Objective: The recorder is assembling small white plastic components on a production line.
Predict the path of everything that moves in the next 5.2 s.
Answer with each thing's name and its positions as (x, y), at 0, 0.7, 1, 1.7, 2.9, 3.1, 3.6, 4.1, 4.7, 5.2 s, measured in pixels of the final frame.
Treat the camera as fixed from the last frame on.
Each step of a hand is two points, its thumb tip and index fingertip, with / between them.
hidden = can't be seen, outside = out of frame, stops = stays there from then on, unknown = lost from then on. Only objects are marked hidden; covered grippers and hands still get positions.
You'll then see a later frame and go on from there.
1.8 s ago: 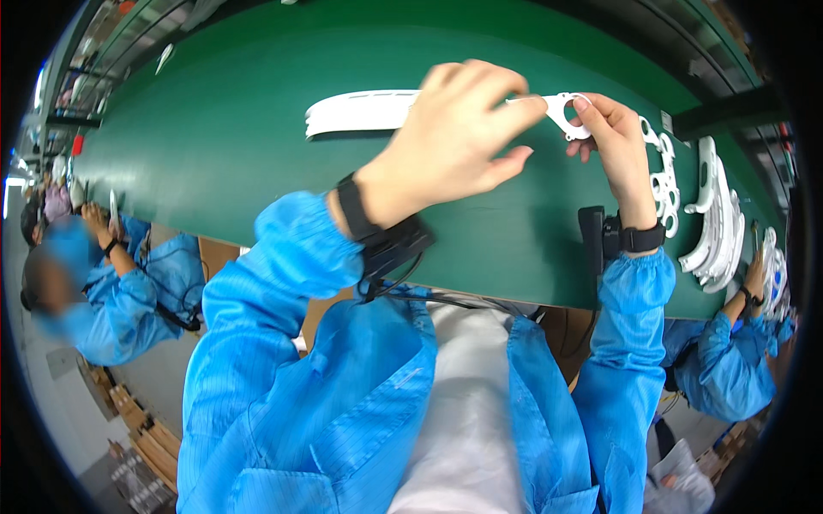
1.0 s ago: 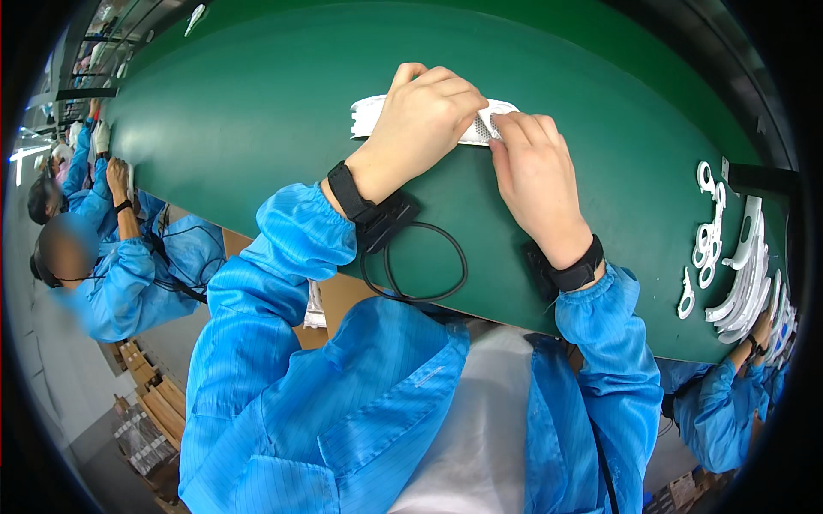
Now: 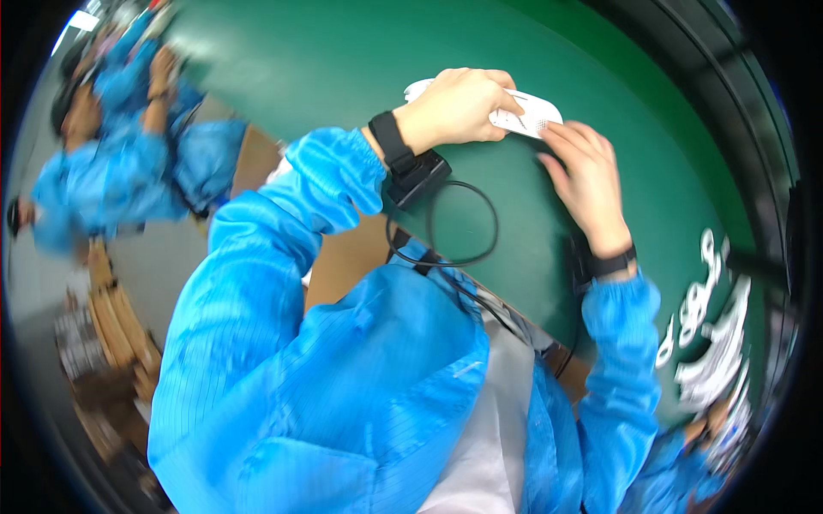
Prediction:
white curved plastic shell: hidden outside outside (505, 65) (436, 83) (446, 90) (460, 104) (459, 99) (468, 109) (463, 103)
white ring-shaped plastic insert: hidden hidden hidden (690, 245) (528, 155) (504, 146) (492, 112) (492, 106) (496, 124) (494, 117)
left hand: (487, 127)/(506, 107) (257, 167)/(253, 161) outside (459, 17)/(466, 14) (490, 153)/(508, 145) (476, 139)/(487, 130) (474, 99)/(483, 95) (472, 116)/(489, 97) (471, 141)/(491, 112) (469, 126)/(489, 109)
right hand: (555, 157)/(550, 141) (663, 224)/(658, 217) (695, 303)/(695, 297) (677, 248)/(696, 231) (548, 182)/(558, 163) (505, 175)/(513, 149) (498, 132)/(501, 112) (501, 130)/(507, 114) (500, 140)/(511, 127) (506, 157)/(509, 126)

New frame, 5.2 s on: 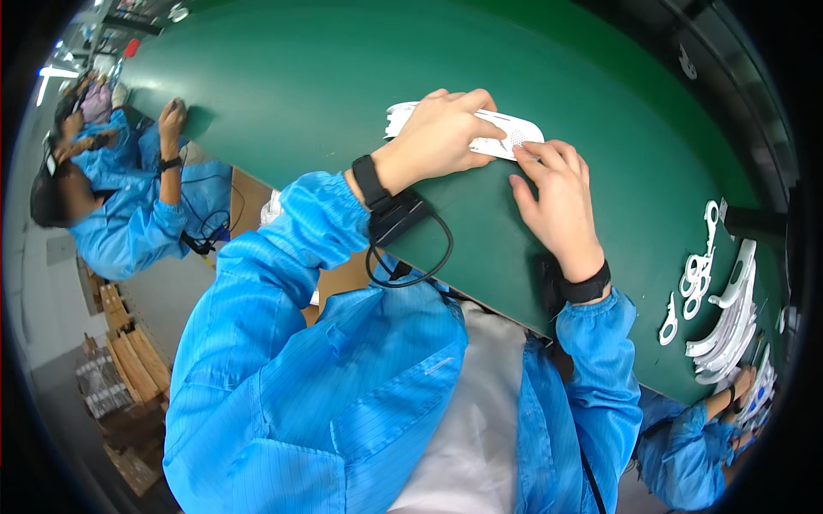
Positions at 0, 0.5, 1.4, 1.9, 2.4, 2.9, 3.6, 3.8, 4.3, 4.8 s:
white curved plastic shell: (478, 134) (258, 215) hidden hidden hidden hidden hidden hidden hidden hidden
cardboard box of white parts: (302, 276) (302, 276) (292, 240) (288, 259) (290, 240) (294, 237) (314, 236) (308, 237) (308, 231) (314, 243)
white curved plastic shell with slot: hidden outside outside outside outside (353, 25) (281, 81) (281, 81) (281, 81) hidden
left hand: (486, 154)/(502, 136) (272, 224)/(256, 217) (354, 234)/(342, 228) (347, 242)/(340, 237) (338, 239)/(337, 236) (335, 284)/(328, 283) (346, 297)/(338, 295) (307, 310)/(299, 313) (313, 324)/(312, 327) (308, 325)/(307, 328)
right hand: (525, 179)/(523, 149) (589, 139)/(583, 128) (374, 43)/(368, 23) outside outside (436, 20)/outside (371, 63)/(340, 53) (306, 137)/(294, 129) (330, 134)/(342, 115) (350, 138)/(355, 130)

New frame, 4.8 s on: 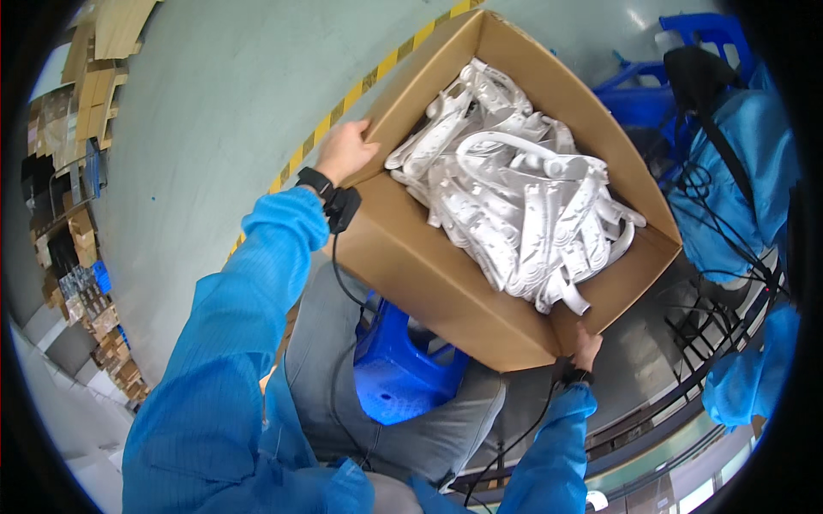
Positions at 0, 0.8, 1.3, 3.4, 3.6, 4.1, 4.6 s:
cardboard box of white parts: (508, 199) (505, 319) (562, 343) (620, 210) (619, 237) (636, 237) (654, 251)
left hand: (379, 145)/(375, 127) (383, 251)/(357, 239) (481, 306)/(435, 315) (635, 208)/(602, 216) (637, 219)/(605, 232) (637, 227)/(609, 239) (646, 249)/(628, 245)
right hand: (580, 321)/(583, 323) (624, 271)/(626, 263) (612, 297)/(613, 291) (668, 172)/(659, 156) (664, 170)/(656, 157) (659, 176)/(653, 163) (672, 196)/(668, 177)

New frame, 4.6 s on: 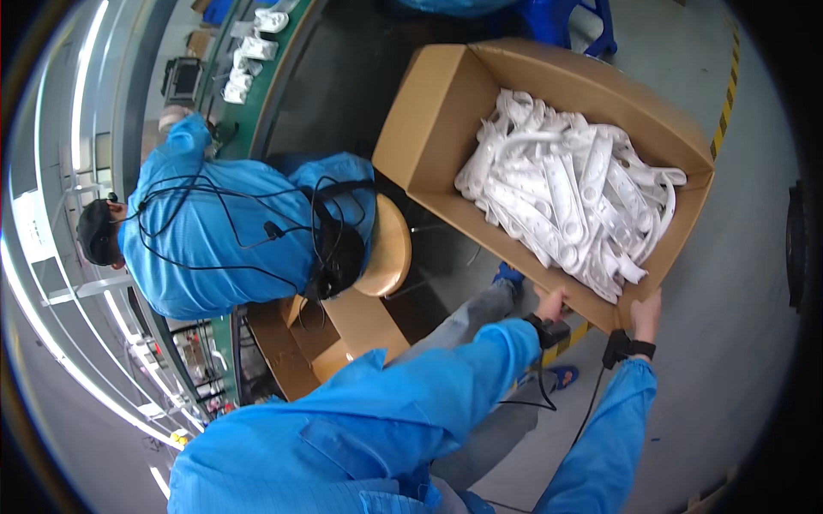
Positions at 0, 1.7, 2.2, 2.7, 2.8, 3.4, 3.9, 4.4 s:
cardboard box of white parts: (559, 190) (505, 351) stops
white curved plastic shell: hidden (205, 347) (205, 347) (205, 347) (205, 347) (209, 344) (210, 376) (220, 383)
blue plastic stool: (344, 393) (344, 393) (344, 393) (344, 393) (344, 393) (328, 439) (301, 436) (226, 410)
left hand: (566, 296)/(560, 283) outside outside/(121, 503) (140, 456)/(144, 440) (124, 431)/(132, 415) (207, 350)/(202, 340) (200, 379)/(199, 374) (206, 385)/(204, 380)
right hand: (636, 299)/(651, 283) outside (281, 473)/(286, 471) (258, 429)/(263, 427) (261, 429)/(267, 428) (309, 425)/(327, 411) (298, 438)/(310, 434) (224, 403)/(226, 400)

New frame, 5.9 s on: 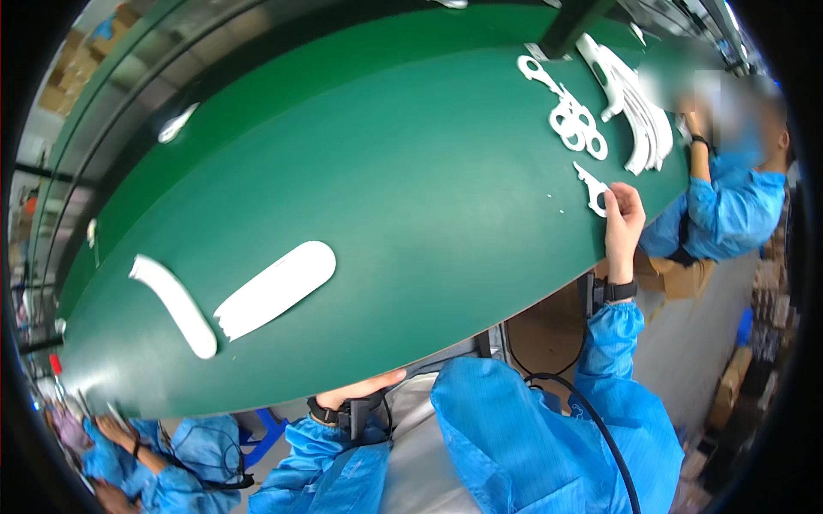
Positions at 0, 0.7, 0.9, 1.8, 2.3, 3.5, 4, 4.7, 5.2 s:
white curved plastic shell with slot: (176, 302) (176, 302) (176, 302) (176, 302) (176, 302) (176, 302) (176, 302) (172, 290) (195, 266)
white curved plastic shell: (276, 289) (277, 261) (305, 257) (322, 276) (321, 269) (323, 269) (305, 287) (390, 207) (608, 84)
white ring-shaped plastic insert: (594, 190) (546, 189) (448, 232) (347, 260) (342, 258) (348, 266) hidden hidden hidden
left hand: (395, 370)/(401, 355) (278, 317)/(241, 272) (299, 299)/(280, 263) (324, 272)/(327, 260) (318, 268)/(322, 248) (336, 290)/(331, 257) (178, 301)/(164, 279) (195, 334)/(173, 320) (192, 311)/(188, 300)
right hand: (601, 188)/(601, 182) (554, 187)/(549, 180) (462, 221)/(459, 218) (367, 265)/(355, 251) (359, 266)/(350, 254) (373, 276)/(364, 269) (370, 277)/(364, 271) (446, 222)/(451, 201) (608, 108)/(609, 118)

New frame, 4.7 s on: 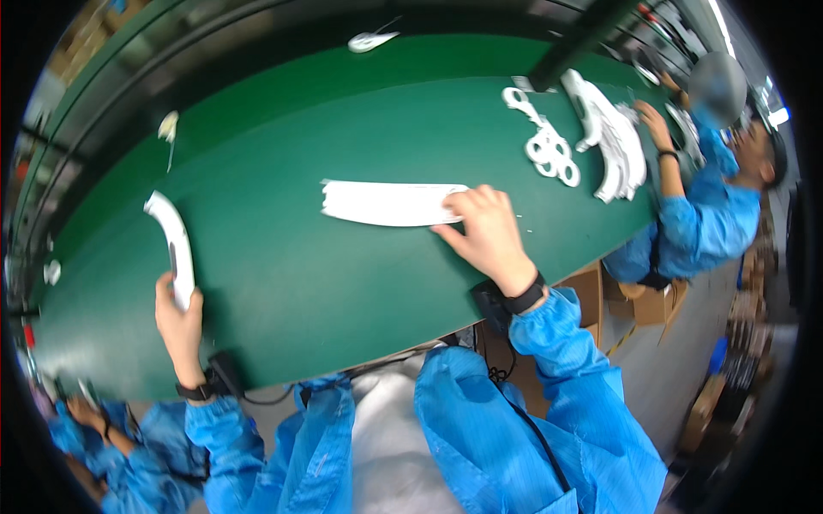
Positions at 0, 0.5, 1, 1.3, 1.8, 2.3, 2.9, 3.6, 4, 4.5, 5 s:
white curved plastic shell with slot: (176, 247) (204, 228) (218, 216) (232, 214) (233, 197) (287, 243) (274, 256) (292, 264) (293, 261) (290, 270) (281, 277)
white curved plastic shell: (396, 203) (598, 126) (588, 113) stops
white ring-shaped plastic insert: hidden hidden hidden hidden (568, 170) (409, 219) (396, 235) (325, 250) (314, 244) (317, 266) (307, 271)
left hand: (190, 292)/(171, 274) (193, 269)/(190, 259) (190, 258)/(188, 251) (200, 258)/(198, 248) (233, 173)/(234, 138) (284, 232)/(278, 200) (281, 248)/(281, 218) (302, 252)/(310, 240) (307, 272)/(304, 242) (305, 285)/(309, 254) (297, 290)/(296, 251)
right hand: (441, 227)/(448, 209) (601, 149)/(601, 158) (583, 123)/(586, 141) (587, 138)/(597, 141) (568, 182)/(578, 171) (431, 224)/(425, 210) (407, 218)/(399, 212) (340, 272)/(332, 249) (336, 271)/(332, 252) (344, 285)/(333, 273) (339, 283)/(331, 272)

